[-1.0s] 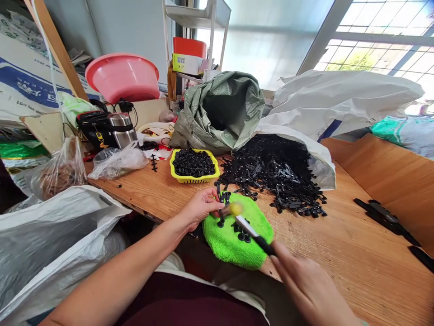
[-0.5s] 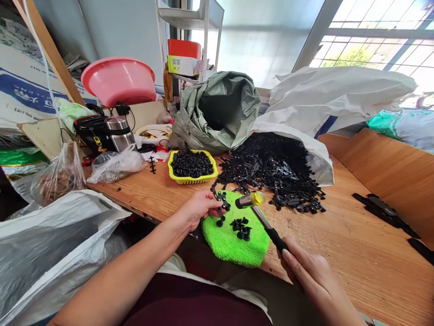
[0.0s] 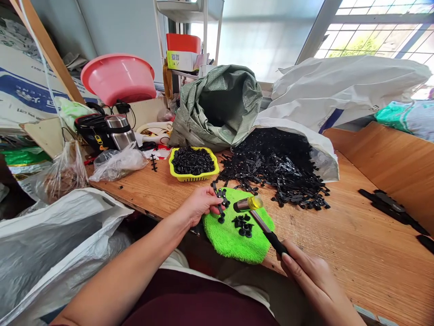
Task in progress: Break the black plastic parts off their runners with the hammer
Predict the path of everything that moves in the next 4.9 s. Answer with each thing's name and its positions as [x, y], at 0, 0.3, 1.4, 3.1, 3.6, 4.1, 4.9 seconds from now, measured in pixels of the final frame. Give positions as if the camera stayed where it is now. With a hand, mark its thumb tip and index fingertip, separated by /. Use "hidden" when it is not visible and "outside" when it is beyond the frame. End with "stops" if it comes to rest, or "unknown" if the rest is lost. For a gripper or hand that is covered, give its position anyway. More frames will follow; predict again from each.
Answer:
small hammer with yellow tip and black grip: [267, 233] [260, 233] [249, 233] hidden [337, 233] [341, 235] [340, 235]
black plastic runner with parts: hidden hidden hidden hidden hidden [245, 175] [210, 192]
left hand: [225, 201]/[216, 199] [226, 202]/[217, 200] [228, 203]/[217, 199] [61, 231]/[64, 229] [231, 177]/[229, 178] [234, 175]/[238, 173] [242, 224]/[245, 218]
right hand: [285, 255]/[272, 257] [279, 257]/[270, 264] [269, 248]/[265, 255] unknown

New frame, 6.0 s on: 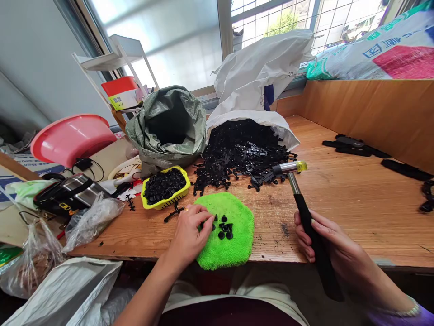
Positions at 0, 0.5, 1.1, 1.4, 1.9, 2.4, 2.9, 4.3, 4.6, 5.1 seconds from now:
small hammer with yellow tip and black grip: [300, 200] [301, 201] [300, 200] [299, 199] [299, 199] [299, 200] [296, 199] hidden [236, 212] [239, 203]
black plastic runner with parts: [174, 213] [174, 213] [174, 213] [174, 213] [177, 209] [188, 212] [200, 204] stops
left hand: [210, 217]/[216, 220] [221, 210]/[224, 211] [227, 211]/[226, 213] [222, 207]/[223, 213] [187, 209]/[177, 211] [191, 210]/[190, 213] [203, 203]/[203, 202] stops

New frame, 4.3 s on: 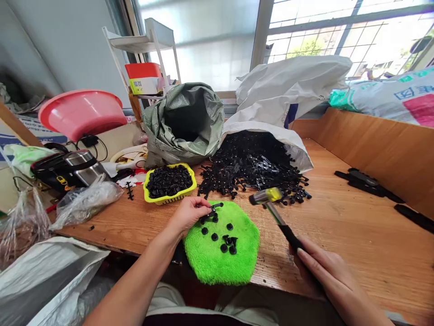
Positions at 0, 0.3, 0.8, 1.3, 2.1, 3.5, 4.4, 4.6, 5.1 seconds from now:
small hammer with yellow tip and black grip: hidden [245, 226] [250, 217] [250, 215] hidden [255, 230] [245, 231] [245, 234] [237, 241]
black plastic runner with parts: [211, 213] [210, 212] [209, 212] [209, 213] [199, 219] stops
left hand: [213, 211]/[212, 210] [212, 211]/[210, 210] [211, 211]/[210, 210] [212, 211]/[210, 210] [205, 218]/[200, 209] [203, 215]/[191, 215] stops

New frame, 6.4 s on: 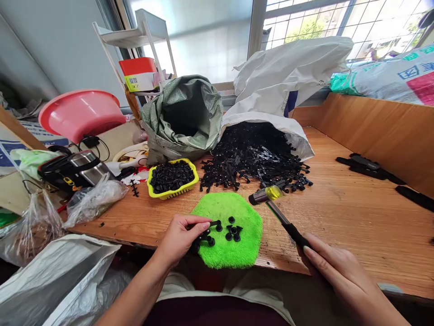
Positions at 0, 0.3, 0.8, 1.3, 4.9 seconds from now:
small hammer with yellow tip and black grip: [288, 226] [284, 230] [261, 229] [253, 230] [354, 213]
left hand: [211, 226]/[213, 222] [211, 226]/[213, 224] [209, 226]/[214, 225] [209, 226]/[215, 225] [208, 177]/[212, 175]
right hand: [309, 261]/[296, 260] [301, 256]/[290, 260] [279, 250]/[276, 256] [271, 250]/[264, 251] [355, 230]/[342, 235]

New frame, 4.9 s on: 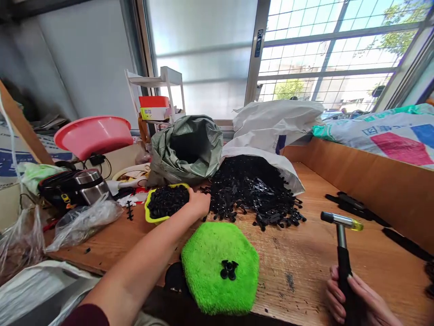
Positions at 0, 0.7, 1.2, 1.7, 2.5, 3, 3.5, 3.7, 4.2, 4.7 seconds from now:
small hammer with yellow tip and black grip: [343, 254] [343, 257] [339, 255] [339, 256] [338, 254] [339, 256] [338, 255] [336, 255] [336, 254] [280, 258]
black plastic runner with parts: hidden [202, 237] [207, 239] [199, 234] [199, 239] [200, 251] [211, 244] [211, 246] [215, 251] [215, 251]
left hand: [206, 205]/[210, 203] [193, 238]/[208, 235] [217, 239]/[219, 240] [202, 234]/[194, 228] [206, 249]/[199, 237] [195, 244]/[201, 247] [213, 250]/[209, 246] [217, 244]/[212, 241] [222, 249]/[216, 245] [220, 250]/[216, 244]
right hand: [347, 272]/[336, 277] [344, 271]/[336, 277] [344, 272]/[336, 277] [343, 278]/[334, 276] [341, 278]/[333, 275] [343, 276]/[334, 277] [341, 277]/[334, 277] [343, 278]/[334, 277] [340, 275]/[333, 277] [293, 286]/[287, 288]

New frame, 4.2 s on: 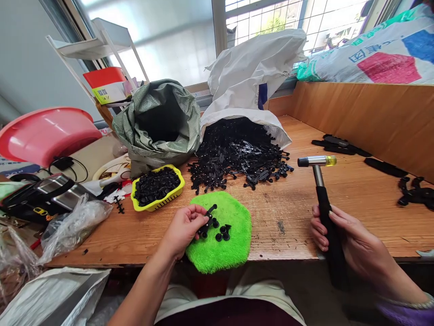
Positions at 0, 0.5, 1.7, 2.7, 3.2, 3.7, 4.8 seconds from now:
small hammer with yellow tip and black grip: [322, 194] [268, 212] [272, 210] [254, 239] [251, 240] [251, 215] [252, 239]
left hand: [212, 218]/[207, 215] [211, 219]/[207, 215] [206, 224]/[197, 211] [212, 227]/[198, 213] stops
right hand: [326, 212]/[319, 214] [281, 234]/[277, 236] [281, 226]/[280, 238] [279, 254]/[281, 262] [276, 253]/[272, 256] [265, 226]/[276, 248] [278, 256]/[276, 259]

